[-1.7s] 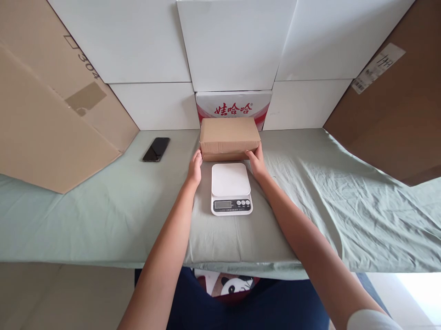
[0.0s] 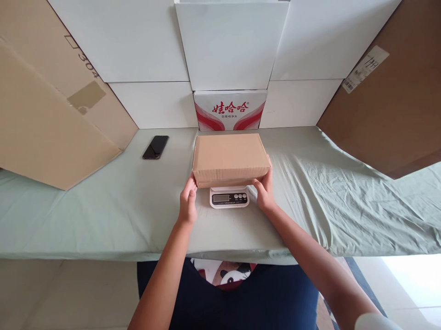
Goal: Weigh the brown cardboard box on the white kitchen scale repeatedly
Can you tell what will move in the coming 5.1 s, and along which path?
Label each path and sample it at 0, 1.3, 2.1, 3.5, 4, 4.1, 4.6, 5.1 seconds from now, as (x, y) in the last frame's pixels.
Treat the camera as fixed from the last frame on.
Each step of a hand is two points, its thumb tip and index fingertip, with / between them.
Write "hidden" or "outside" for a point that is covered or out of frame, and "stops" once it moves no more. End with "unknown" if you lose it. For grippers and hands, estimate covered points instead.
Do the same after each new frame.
brown cardboard box: (231, 159) (230, 159) (230, 159) (230, 159) (232, 137) (230, 128) (228, 138) (226, 139)
right hand: (253, 178)/(266, 155) (284, 165)/(281, 158) (280, 164)/(276, 158) (273, 164)/(267, 158) (252, 157)/(259, 140) (247, 149)/(256, 132) (244, 147)/(246, 140) (253, 146)/(255, 137)

